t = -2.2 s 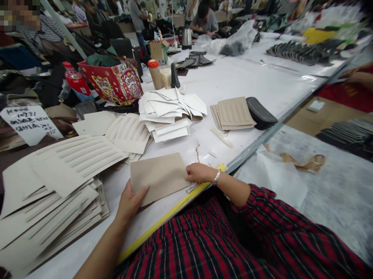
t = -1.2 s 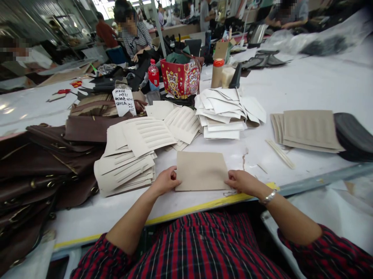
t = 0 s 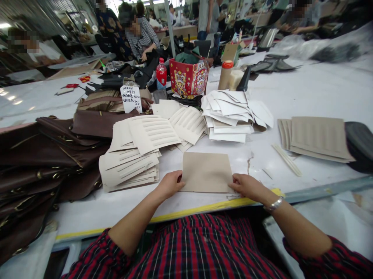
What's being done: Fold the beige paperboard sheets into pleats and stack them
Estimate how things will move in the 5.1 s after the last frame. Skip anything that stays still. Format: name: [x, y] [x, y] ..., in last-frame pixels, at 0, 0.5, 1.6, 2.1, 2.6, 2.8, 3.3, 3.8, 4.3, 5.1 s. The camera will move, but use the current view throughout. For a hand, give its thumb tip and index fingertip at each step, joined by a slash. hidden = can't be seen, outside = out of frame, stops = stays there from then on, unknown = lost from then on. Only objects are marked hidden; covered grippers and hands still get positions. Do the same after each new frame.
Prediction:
left hand: [183, 184]/[182, 182] [188, 184]/[197, 173] [229, 196]/[234, 193] [232, 186]/[233, 187] [229, 185]/[228, 181] [229, 185]/[229, 180] [230, 186]/[232, 179] [204, 200]/[212, 193] [179, 200]/[184, 190] [193, 181]/[197, 176]
right hand: [231, 184]/[236, 188] [233, 184]/[235, 186] [234, 178]/[232, 175] [231, 168]/[229, 168] [229, 160]/[227, 160] [230, 158]/[227, 158] [229, 154]/[229, 145] [222, 200]/[214, 192] [228, 193]/[219, 186] [215, 183]/[210, 178]

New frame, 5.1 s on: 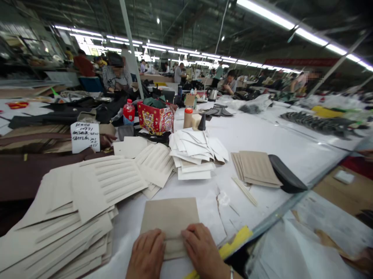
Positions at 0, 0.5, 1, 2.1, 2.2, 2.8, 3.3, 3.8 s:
left hand: [162, 243]/[167, 233] [159, 231]/[158, 229] [156, 222]/[154, 222] [171, 215]/[170, 203] [169, 215]/[167, 203] [168, 212]/[164, 202] [165, 209]/[166, 205] [157, 208]/[164, 202]
right hand: [188, 239]/[182, 233] [189, 231]/[185, 225] [188, 222]/[185, 218] [179, 209]/[176, 203] [179, 209]/[176, 203] [177, 208]/[172, 203] [198, 204]/[195, 202] [200, 243]/[190, 230]

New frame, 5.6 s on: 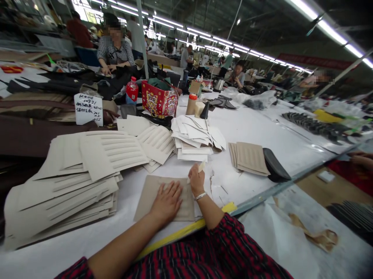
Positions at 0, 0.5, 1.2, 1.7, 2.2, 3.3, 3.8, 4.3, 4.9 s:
cream plastic creasing tool: [199, 170] [202, 212] [161, 206] [212, 192] [197, 206] [199, 191] [197, 192] [191, 193] [193, 201]
left hand: [181, 200]/[183, 187] [158, 192]/[164, 181] [144, 197]/[152, 186] [171, 190]/[166, 178] [187, 190]/[186, 179] [176, 224]/[180, 206] [176, 224]/[179, 204] [176, 223]/[178, 204] [177, 223]/[168, 194]
right hand: [196, 163]/[193, 173] [204, 201]/[197, 206] [153, 205]/[154, 211] [204, 192]/[203, 198] [194, 205]/[193, 204] [188, 192]/[190, 197] [186, 195]/[190, 201] [181, 192]/[183, 193] [181, 203]/[184, 210]

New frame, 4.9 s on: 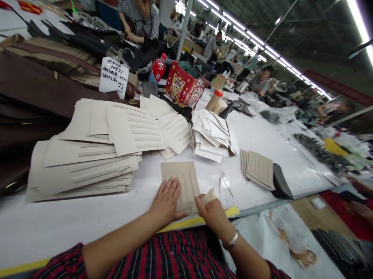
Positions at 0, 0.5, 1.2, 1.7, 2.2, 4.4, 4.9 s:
beige paperboard sheet: [181, 187] [182, 186] [181, 188] [180, 188] [180, 188] [232, 172] [268, 172]
cream plastic creasing tool: [207, 198] [199, 198] [186, 165] [183, 168] [179, 168] [294, 211] [275, 179]
left hand: [187, 214]/[181, 185] [184, 216]/[180, 185] [182, 218]/[175, 181] [168, 216]/[166, 179] [167, 216]/[165, 179] unknown
right hand: [196, 197]/[196, 204] [190, 193]/[190, 197] [179, 168]/[179, 172] [176, 171]/[177, 173] [172, 168]/[174, 173] [273, 200]/[262, 204] [269, 183]/[261, 183]

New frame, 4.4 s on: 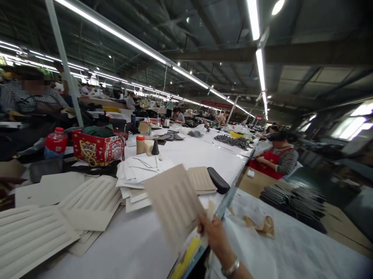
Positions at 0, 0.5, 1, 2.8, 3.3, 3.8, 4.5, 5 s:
beige paperboard sheet: [174, 205] [205, 180] stops
cream plastic creasing tool: [209, 215] [207, 187] [191, 202] stops
cream ribbed sheet: [90, 203] [90, 203] [96, 200] hidden outside stops
beige paperboard sheet: hidden hidden [170, 172] [171, 163] [158, 249] [150, 264] [147, 266] outside
right hand: [200, 213]/[199, 223] [206, 192]/[204, 195] [177, 207]/[178, 199] [182, 165]/[181, 166] outside outside outside [181, 237]/[181, 238]

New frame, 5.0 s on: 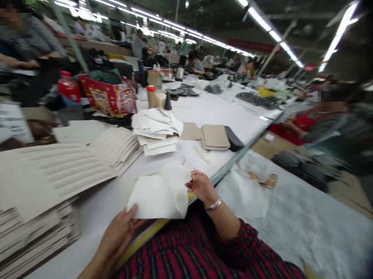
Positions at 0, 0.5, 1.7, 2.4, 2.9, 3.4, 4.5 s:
beige paperboard sheet: [154, 198] [149, 195] [147, 189] [151, 187] [150, 187] [153, 187] [150, 188]
translucent white backing paper: [178, 184] [249, 201] [249, 191] stops
left hand: [142, 207]/[143, 199] [131, 194]/[130, 185] [136, 195]/[132, 194] [140, 195]/[132, 187] [140, 195]/[133, 188] [137, 199]/[131, 184] [134, 216]/[148, 204]
right hand: [193, 176]/[192, 177] [258, 196]/[257, 197] [171, 187]/[173, 189] [177, 189]/[182, 189] [176, 189]/[180, 189] stops

